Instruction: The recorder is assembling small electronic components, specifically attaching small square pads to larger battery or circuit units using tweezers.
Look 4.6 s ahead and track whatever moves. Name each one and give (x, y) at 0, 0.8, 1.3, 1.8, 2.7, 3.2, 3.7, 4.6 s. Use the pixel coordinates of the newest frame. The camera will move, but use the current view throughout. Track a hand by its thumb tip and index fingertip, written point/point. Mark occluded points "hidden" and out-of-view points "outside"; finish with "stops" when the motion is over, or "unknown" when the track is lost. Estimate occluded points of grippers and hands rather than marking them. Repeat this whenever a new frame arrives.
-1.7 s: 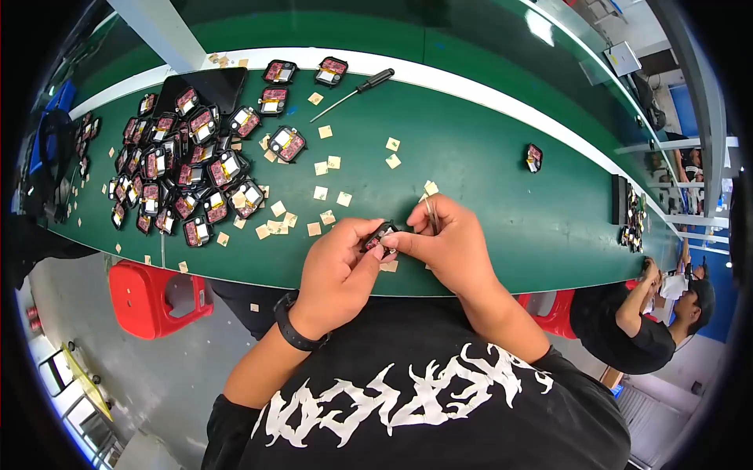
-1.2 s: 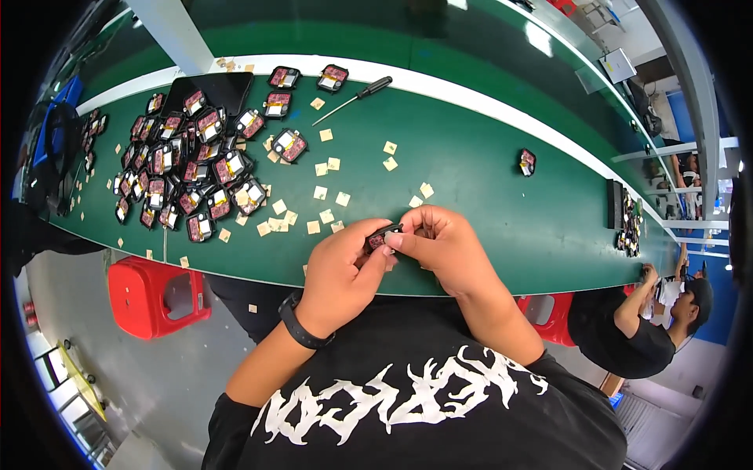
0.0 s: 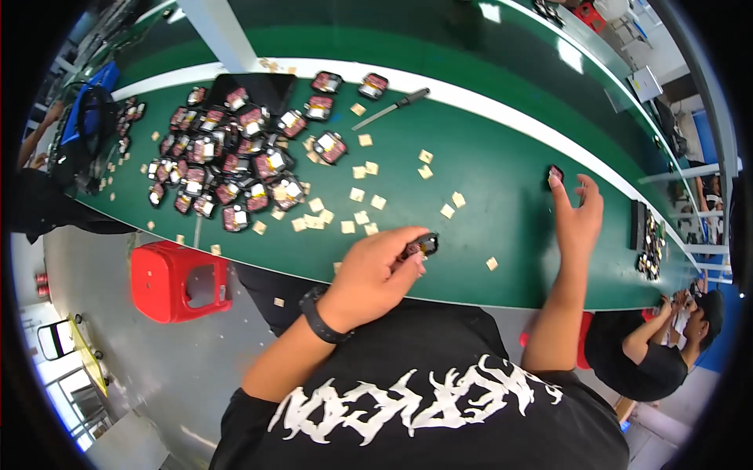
black casing with red circuit board and battery: (554, 176) (539, 198) (479, 222) (457, 241) (461, 241) (461, 247) (459, 248) (453, 246)
metal tweezers: hidden hidden hidden (478, 256) (471, 260) (457, 258) (465, 262) (462, 267)
left hand: (415, 258)/(424, 236) (181, 148)/(155, 137) (438, 253)/(437, 221) (431, 257)/(439, 233) (429, 253)/(441, 234) (425, 262)/(440, 245) (428, 259)/(441, 243) (423, 255)/(431, 241)
right hand: (555, 181)/(581, 180) (532, 210)/(544, 196) (480, 248)/(480, 228) (481, 265)/(476, 248) (467, 263)/(476, 268) (461, 265)/(467, 266) (461, 270)/(465, 275) (466, 278)/(461, 262)

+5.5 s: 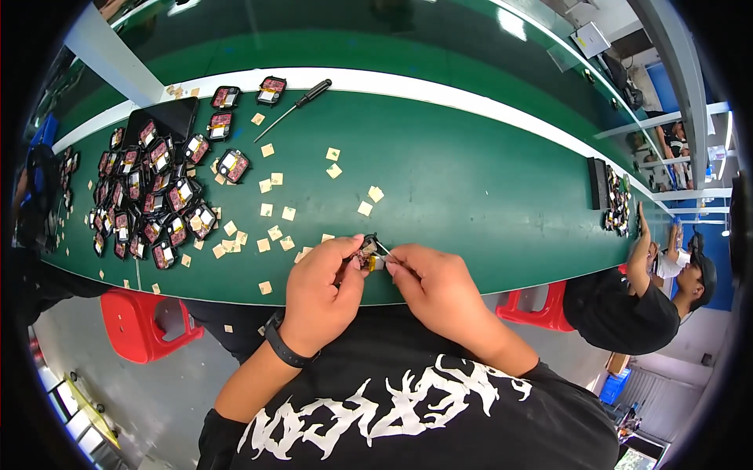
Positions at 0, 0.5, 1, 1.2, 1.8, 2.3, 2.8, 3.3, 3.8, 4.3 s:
black casing with red circuit board and battery: (367, 253) (365, 257) (362, 251) (363, 253) (360, 249) (351, 250) (355, 255) (355, 263) stops
metal tweezers: (387, 253) (386, 254) (405, 249) (412, 247) (407, 246) (403, 246) (397, 258) (391, 271) (384, 285) (382, 288)
small tan square of backing paper: hidden hidden (395, 241) (393, 228) (383, 239) (393, 228) (379, 218) (380, 230) hidden hidden
right hand: (396, 267)/(396, 262) (393, 266)/(394, 257) (378, 271)/(381, 253) (382, 260)/(383, 254) (373, 258)/(371, 257) (365, 252)/(364, 250) (358, 255)/(365, 249) (373, 265)/(372, 246) (391, 276)/(378, 265) (385, 274)/(374, 265)

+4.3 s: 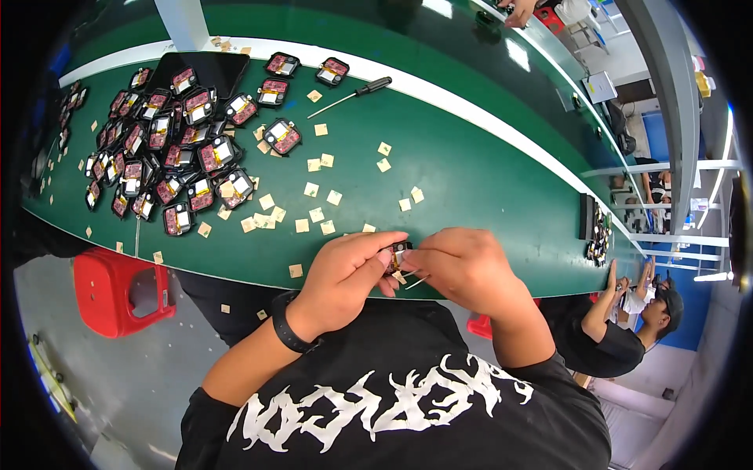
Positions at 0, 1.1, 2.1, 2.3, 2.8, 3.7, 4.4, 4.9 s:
metal tweezers: (415, 282) (411, 262) (407, 263) (406, 264) (402, 263) (398, 258) (419, 276) (413, 289)

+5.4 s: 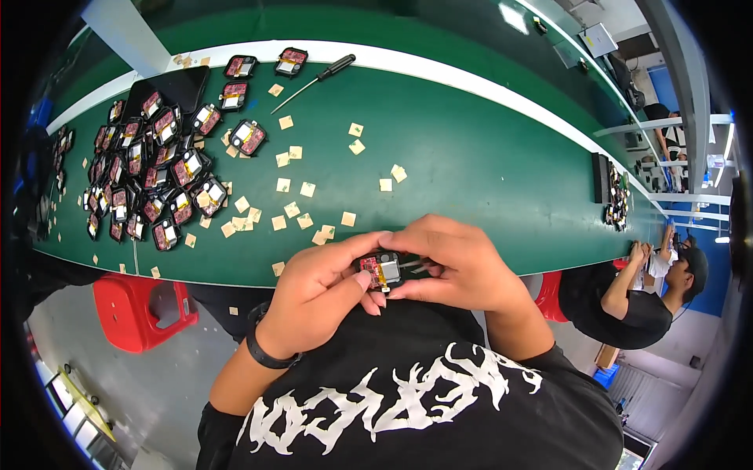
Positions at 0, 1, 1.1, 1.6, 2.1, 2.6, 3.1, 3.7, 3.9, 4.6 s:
black casing with red circuit board and battery: (380, 269) (135, 203) (109, 167) hidden hidden hidden hidden hidden hidden hidden
metal tweezers: (418, 266) (382, 250) (385, 252) (397, 251) (408, 251) (418, 250) (406, 247) (411, 239) (414, 244) (426, 245)
shallow black tray: (600, 179) (600, 179) (600, 179) (600, 179) (600, 179) (601, 176) (590, 156) (598, 162) stops
large bunch of circuit units with batteries: hidden hidden hidden (618, 207) (618, 207) (618, 207) (618, 207) (611, 208) (606, 213) (553, 196)
black casing with red circuit board and battery: hidden hidden hidden hidden hidden hidden hidden (603, 220) (600, 227) (528, 224)
left hand: (363, 274)/(385, 234) (131, 212)/(125, 191) (105, 178)/(103, 161) (151, 193)/(144, 172) (432, 275)/(439, 240) (425, 252)/(425, 241) (414, 248)/(416, 236) (417, 246)/(417, 235) (420, 247)/(420, 236) (436, 248)/(434, 238)
right hand: (395, 295)/(387, 243) (361, 258)/(357, 232) (364, 253)/(362, 232) (535, 216)/(535, 213) (509, 234)/(480, 202) (585, 181)/(605, 172) (587, 180)/(589, 139) (604, 193)/(607, 188) (601, 200)/(605, 198) (538, 176)/(547, 175)

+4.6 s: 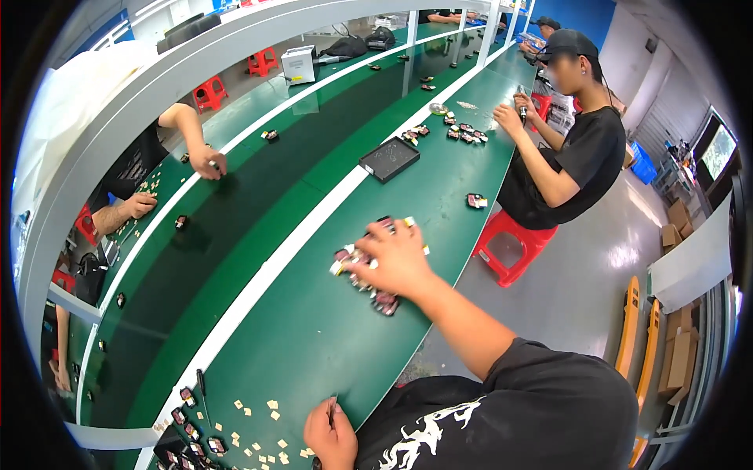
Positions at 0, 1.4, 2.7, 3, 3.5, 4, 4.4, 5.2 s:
metal tweezers: (332, 412) hidden (326, 417) (327, 422) (326, 417) hidden hidden (291, 464)
large bunch of circuit units with batteries: (376, 263) (290, 369) (290, 369) (290, 369) (290, 369) (283, 372) (275, 366) (275, 366)
small bunch of circuit units with batteries: (464, 134) (464, 134) (456, 144) (468, 167) (372, 272) (320, 329) (308, 337) (308, 337)
left hand: (338, 409)/(334, 402) (325, 418)/(326, 413) (329, 409)/(328, 402) (331, 415)/(330, 407) (328, 411)/(326, 407) (298, 415)/(289, 422) (341, 417)/(317, 420) (269, 458)/(286, 444)
right hand: (352, 269)/(362, 248) (450, 147)/(456, 126) (439, 142)/(447, 133) (453, 169)/(460, 155) (356, 284)/(352, 253) (288, 348)/(281, 330) (344, 379)/(334, 348) (323, 454)/(296, 451)

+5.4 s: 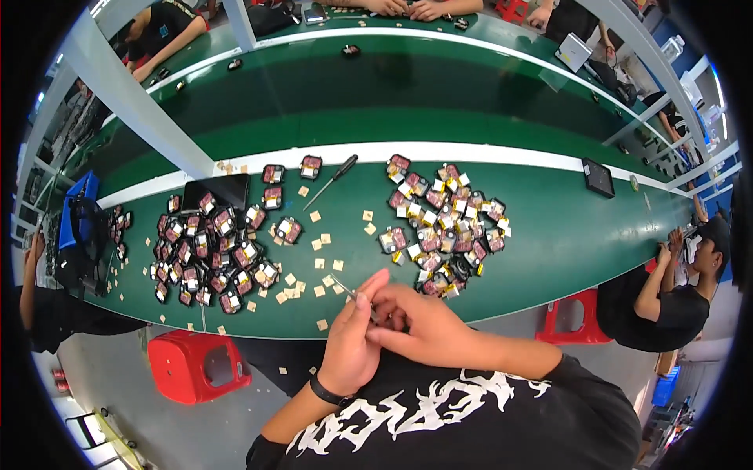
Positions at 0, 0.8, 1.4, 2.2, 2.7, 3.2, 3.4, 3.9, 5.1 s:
metal tweezers: (355, 296) (389, 291) (363, 291) (391, 328) stops
black casing with red circuit board and battery: (382, 315) (363, 312) (371, 329) (367, 325) (364, 329) stops
left hand: (356, 294)/(387, 275) (363, 320)/(356, 281) (372, 338)/(385, 316) (360, 339)/(368, 301) (357, 342)/(368, 307) (355, 345)/(368, 309) (353, 345)/(369, 309) (358, 344)/(373, 314) (365, 335)/(373, 313)
right hand: (382, 326)/(377, 303) (375, 316)/(385, 310) (374, 311)/(373, 296) (402, 335)/(408, 329) (400, 337)/(405, 330) (405, 337)/(408, 332) (408, 337)/(408, 331) (415, 341)/(405, 330) (386, 344)/(376, 330)

